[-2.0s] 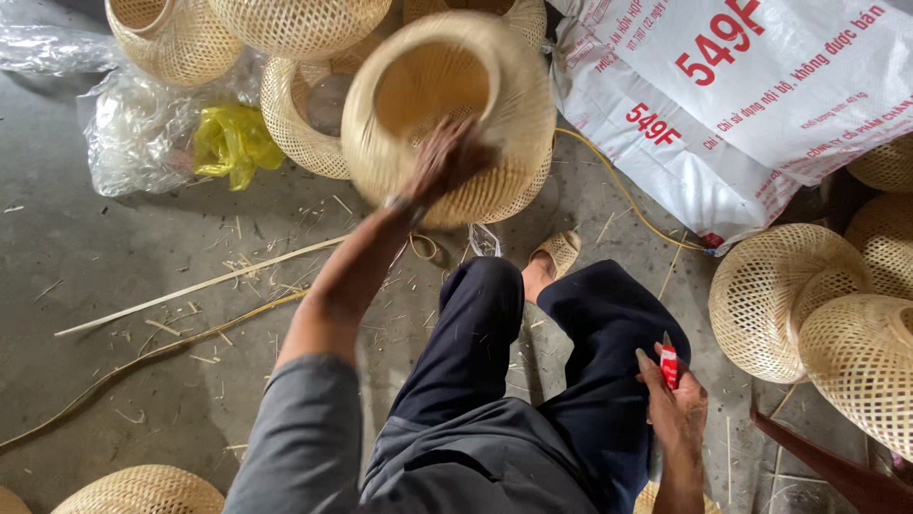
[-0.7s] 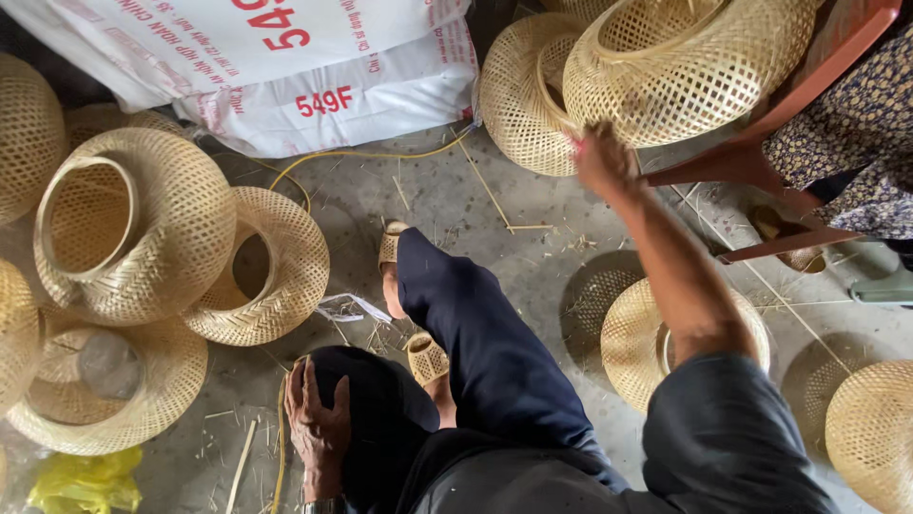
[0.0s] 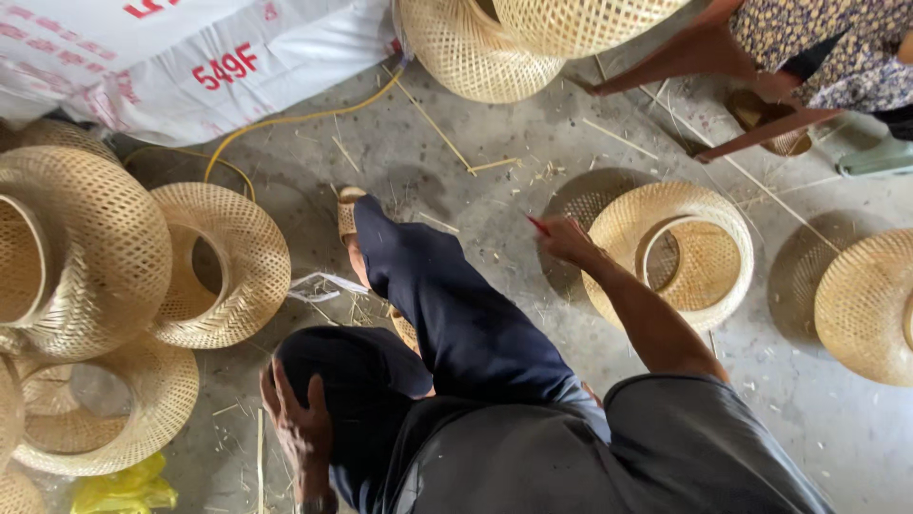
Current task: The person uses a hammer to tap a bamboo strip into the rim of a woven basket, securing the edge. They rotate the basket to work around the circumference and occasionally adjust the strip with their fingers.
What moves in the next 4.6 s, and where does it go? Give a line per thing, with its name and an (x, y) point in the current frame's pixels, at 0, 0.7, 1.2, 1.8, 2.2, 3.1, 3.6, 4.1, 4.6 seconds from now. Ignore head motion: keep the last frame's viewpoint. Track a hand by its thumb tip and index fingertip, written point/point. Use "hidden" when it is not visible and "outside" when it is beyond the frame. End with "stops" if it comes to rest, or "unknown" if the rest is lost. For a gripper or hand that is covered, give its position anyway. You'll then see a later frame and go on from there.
wide woven bamboo basket: (588, 20) (724, 37) (365, 182) outside outside outside outside outside outside
small red glue bottle: (539, 226) (638, 57) (474, 158) (300, 425) (405, 368) (402, 350) (339, 356) (293, 419) (235, 436)
metal hand tool with cylindrical handle: hidden (741, 87) (610, 159) (425, 371) (419, 388) (403, 429) (393, 440) (412, 449) (376, 455)
left hand: (316, 375)/(274, 356) (324, 406)/(303, 383) (291, 420)/(288, 375) (145, 316)/(177, 274) (39, 432)/(48, 392) (121, 455)/(26, 397) (118, 463)/(25, 433) (123, 444)/(6, 446) (122, 442)/(1, 450)
right hand: (534, 223)/(531, 223) (634, 98)/(667, 58) (497, 196)/(510, 155) (331, 395)/(307, 378) (356, 376)/(369, 324) (355, 363)/(345, 315) (331, 371)/(321, 346) (296, 442)/(283, 393) (257, 444)/(184, 413)

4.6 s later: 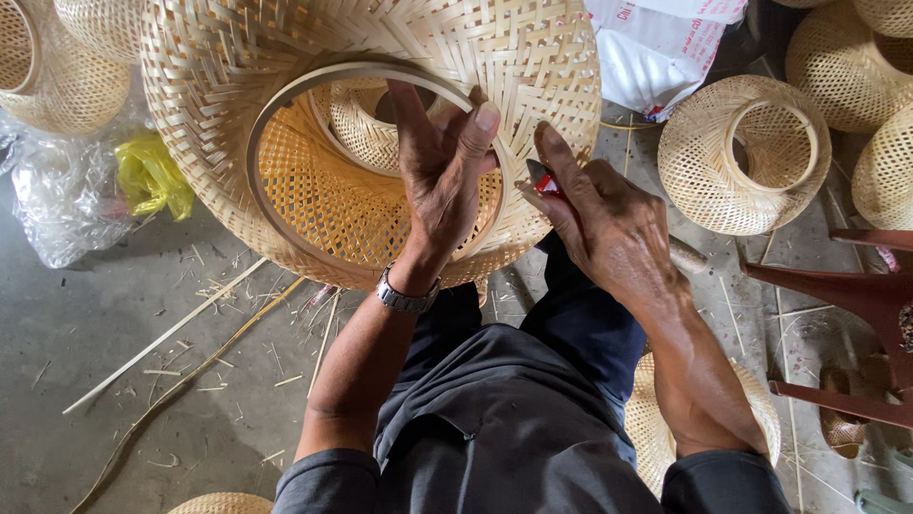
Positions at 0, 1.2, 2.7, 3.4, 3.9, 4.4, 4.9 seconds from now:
wide woven bamboo basket: (371, 126) (370, 130) (374, 118) (404, 120) (405, 121) (406, 121) (426, 124)
small red glue bottle: (544, 180) (530, 176) hidden (601, 203) (595, 213) (586, 227) (630, 179)
metal hand tool with cylindrical handle: (683, 254) (682, 252) hidden (580, 293) (572, 298) (563, 310) (621, 271)
left hand: (483, 118)/(375, 63) (464, 118)/(367, 59) (451, 112)/(375, 41) (500, 111)/(482, 57) (524, 163)/(489, 88) (522, 174)/(472, 100) (538, 201)/(497, 128)
right hand: (533, 204)/(549, 128) (532, 197)/(527, 135) (627, 122)/(635, 81) (558, 201)/(583, 159) (552, 211)/(582, 169) (544, 223)/(578, 175) (583, 196)/(630, 118)

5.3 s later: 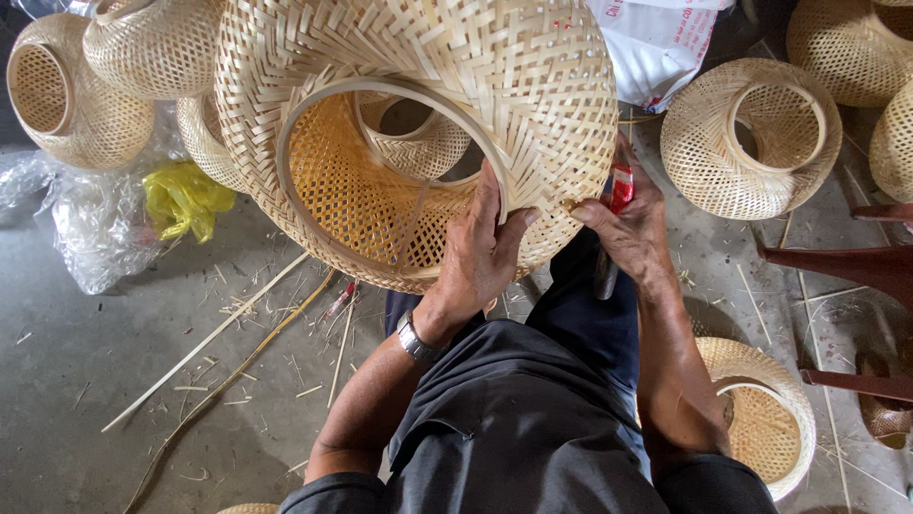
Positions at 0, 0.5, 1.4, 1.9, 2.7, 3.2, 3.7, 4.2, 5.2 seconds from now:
wide woven bamboo basket: (417, 131) (429, 134) (406, 117) (400, 123) (399, 116) (407, 127) (409, 131) stops
small red glue bottle: (621, 187) (628, 200) (623, 225) (613, 191) (613, 161) (613, 138) (589, 139) (628, 110) (554, 159)
metal hand tool with cylindrical handle: (605, 273) (600, 284) (596, 306) (593, 278) (688, 236) (776, 197) (812, 188) (789, 193) (747, 203)
left hand: (530, 215)/(490, 144) (536, 235)/(502, 156) (480, 137)/(492, 117) (500, 160)/(512, 134) (511, 195)/(520, 153) (514, 228)/(522, 193) (511, 238)/(519, 209) (498, 243)/(509, 215) (514, 230)/(512, 208)
right hand: (574, 211)/(605, 126) (585, 223)/(597, 160) (586, 228)/(598, 190) (563, 193)/(594, 134) (635, 185)/(646, 136) (595, 165)/(621, 74) (584, 172)/(574, 92) (614, 131)/(617, 66) (550, 185)/(503, 149)

